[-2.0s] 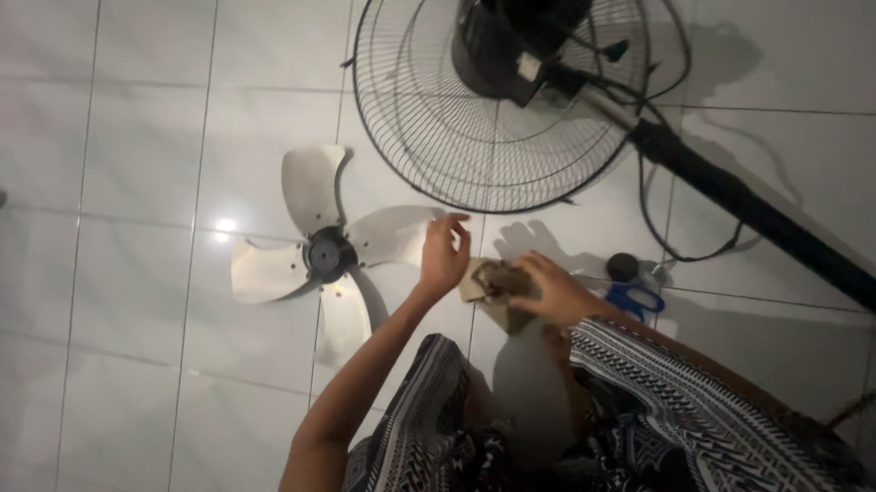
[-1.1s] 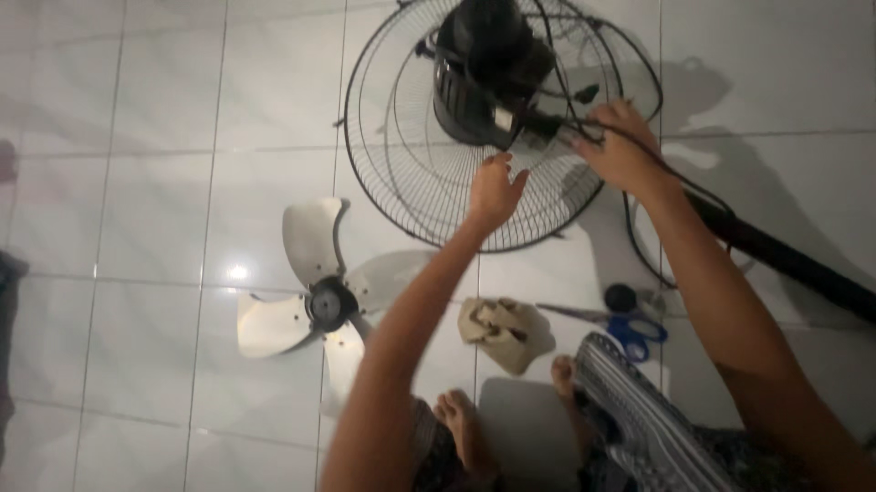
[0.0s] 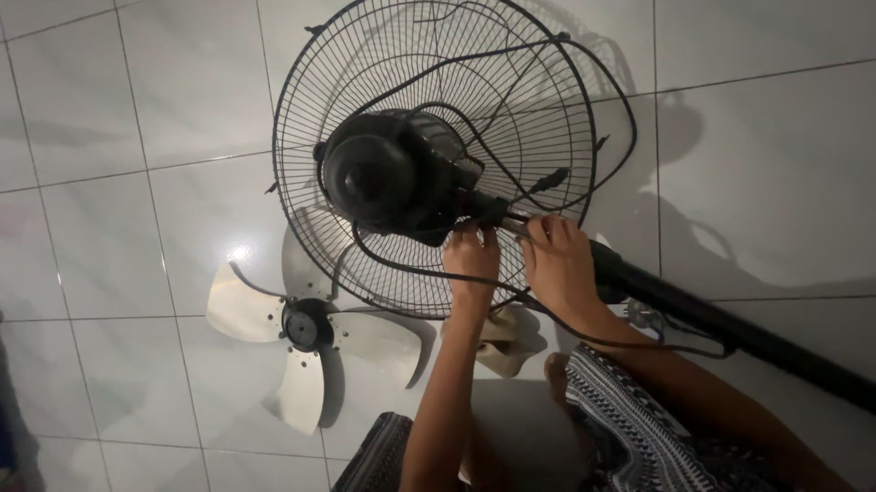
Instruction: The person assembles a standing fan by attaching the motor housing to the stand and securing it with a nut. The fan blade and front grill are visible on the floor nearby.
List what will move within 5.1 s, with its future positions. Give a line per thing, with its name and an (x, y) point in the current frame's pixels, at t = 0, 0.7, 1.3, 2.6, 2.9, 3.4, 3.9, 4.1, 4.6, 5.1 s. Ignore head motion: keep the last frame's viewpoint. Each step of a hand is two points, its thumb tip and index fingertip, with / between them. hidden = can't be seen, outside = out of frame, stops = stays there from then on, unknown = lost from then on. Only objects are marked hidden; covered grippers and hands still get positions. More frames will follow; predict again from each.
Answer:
black standing fan with rear grill: (431, 189) (422, 191) (400, 200) (378, 210) (383, 197) stops
left hand: (486, 226)/(479, 222) (475, 247)/(482, 226) (480, 235)/(465, 225) (461, 234)/(440, 220) (461, 221)/(458, 211) (461, 224)/(453, 222) (465, 227)/(448, 213) (469, 239)/(455, 215) (461, 227)/(453, 212) (455, 229)/(445, 217)
right hand: (526, 243)/(531, 222) (514, 247)/(520, 216) (491, 242)/(490, 196) (475, 235)/(477, 207) (473, 235)/(478, 206) (475, 235)/(478, 210) (476, 236)/(479, 203) (475, 236)/(477, 205) (477, 237)/(480, 197) (478, 229)/(480, 181)

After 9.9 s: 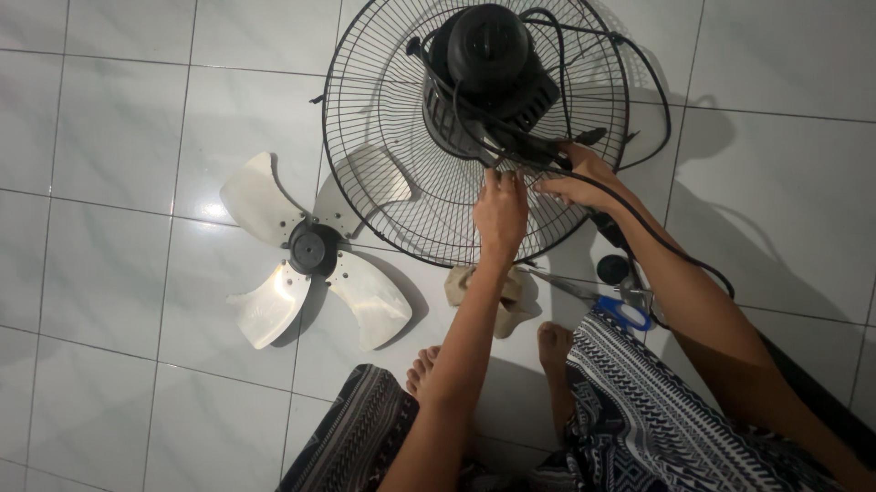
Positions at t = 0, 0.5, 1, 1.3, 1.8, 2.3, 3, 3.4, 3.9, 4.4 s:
left hand: (521, 174)/(513, 177) (520, 177)/(512, 175) (506, 185)/(513, 176) (500, 190)/(499, 191) (526, 190)/(512, 182) (536, 189)/(515, 188) (540, 187)/(512, 179) (537, 188)/(510, 170) stops
right hand: (537, 188)/(546, 159) (536, 187)/(544, 161) (535, 188)/(546, 155) (534, 191)/(548, 166) (562, 157)/(556, 145) (561, 160)/(542, 154) (562, 156)/(541, 151) (562, 154)/(541, 146) (560, 153)/(541, 142) (553, 151)/(542, 139)

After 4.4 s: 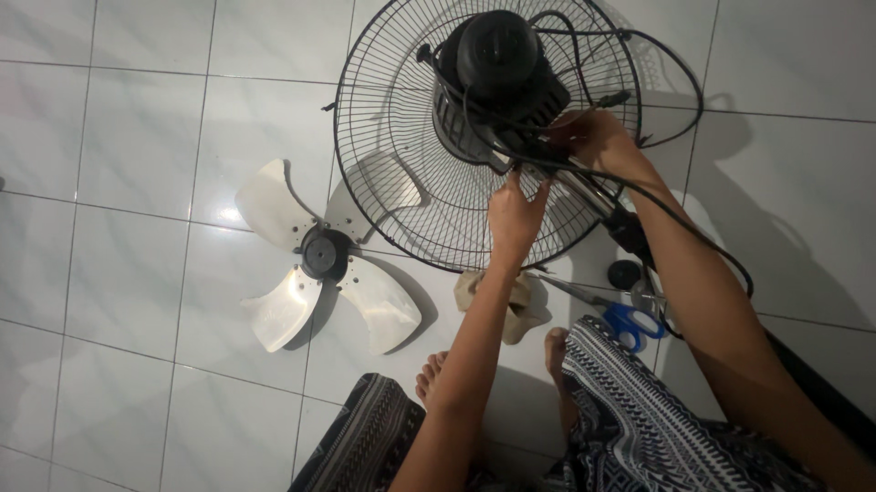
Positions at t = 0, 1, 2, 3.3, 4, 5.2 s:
black standing fan with rear grill: (501, 118) (495, 119) (496, 143) (498, 137) (503, 121) (478, 125)
metal bolt with round plate: hidden (561, 126) hidden (567, 144) (596, 224) (546, 241)
left hand: (547, 180)/(520, 166) (552, 192)/(526, 168) (551, 209)/(533, 187) (533, 196)/(530, 195) (534, 190)/(530, 198) (512, 174)/(509, 183)
right hand: (561, 147)/(550, 135) (596, 152)/(566, 148) (573, 163)/(555, 147) (587, 152)/(581, 140) (614, 229)/(613, 214) (558, 248)/(541, 241)

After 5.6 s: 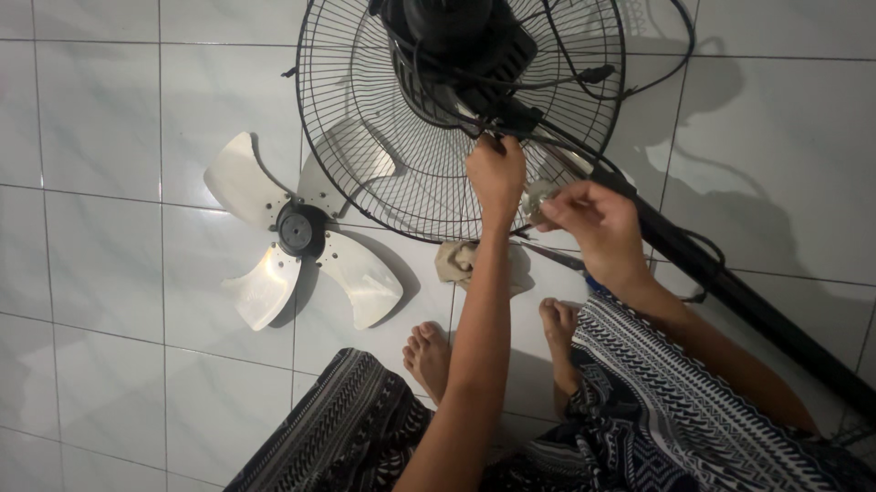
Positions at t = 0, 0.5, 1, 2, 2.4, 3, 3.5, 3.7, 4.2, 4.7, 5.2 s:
metal bolt with round plate: (542, 202) (545, 209) (541, 217) (549, 214) (536, 212) (532, 203) (529, 197) (527, 194) (526, 194) (521, 196) (518, 199)
left hand: (505, 135)/(504, 148) (506, 136)/(503, 145) (518, 137)/(512, 148) (498, 139)/(496, 143) (502, 139)/(499, 151) (526, 150)/(520, 157) (534, 154)/(526, 152) (508, 154)/(502, 150) (509, 147)/(500, 156) (509, 143)/(502, 146) (507, 137)/(502, 139)
right hand: (551, 206)/(548, 203) (544, 227)/(591, 182) (545, 229)/(572, 202) (549, 227)/(567, 206) (537, 224)/(550, 197) (528, 203)/(530, 174) (533, 195)/(534, 167) (535, 191)/(535, 161) (536, 191)/(531, 165) (533, 194)/(527, 163) (529, 196)/(526, 160)

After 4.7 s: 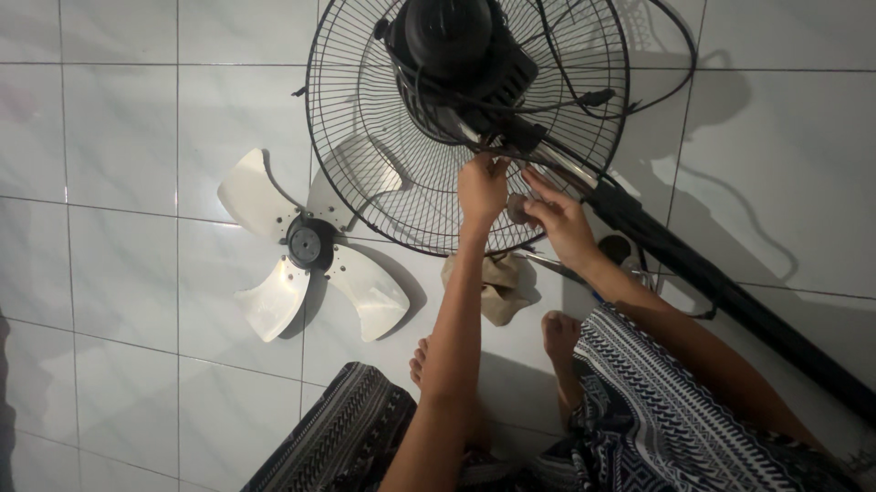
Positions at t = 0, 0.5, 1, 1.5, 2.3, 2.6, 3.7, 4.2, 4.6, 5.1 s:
black standing fan with rear grill: (472, 92) (470, 91) (469, 90) (471, 86) (472, 92) (476, 87) (486, 129) stops
metal bolt with round plate: (519, 208) (517, 211) (516, 207) (523, 202) (525, 210) (527, 214) (383, 279) (348, 315) (335, 320) (329, 311)
round metal washer: hidden hidden hidden hidden hidden (505, 166) (361, 280) (362, 311) (353, 324) hidden
left hand: (506, 157)/(500, 160) (504, 151)/(500, 153) (499, 157)/(497, 155) (505, 147)/(500, 154) (504, 153)/(497, 154) (501, 163)/(501, 159) (346, 273)/(349, 280) (351, 311)/(357, 317) (351, 325)/(343, 324) (446, 243)/(452, 231)
right hand: (530, 206)/(524, 176) (527, 207)/(524, 173) (530, 201)/(519, 174) (534, 200)/(526, 180) (533, 208)/(522, 177) (535, 211)/(522, 179) (411, 262)/(410, 254) (371, 306)/(374, 298) (366, 316)/(358, 307) (559, 207)/(556, 205)

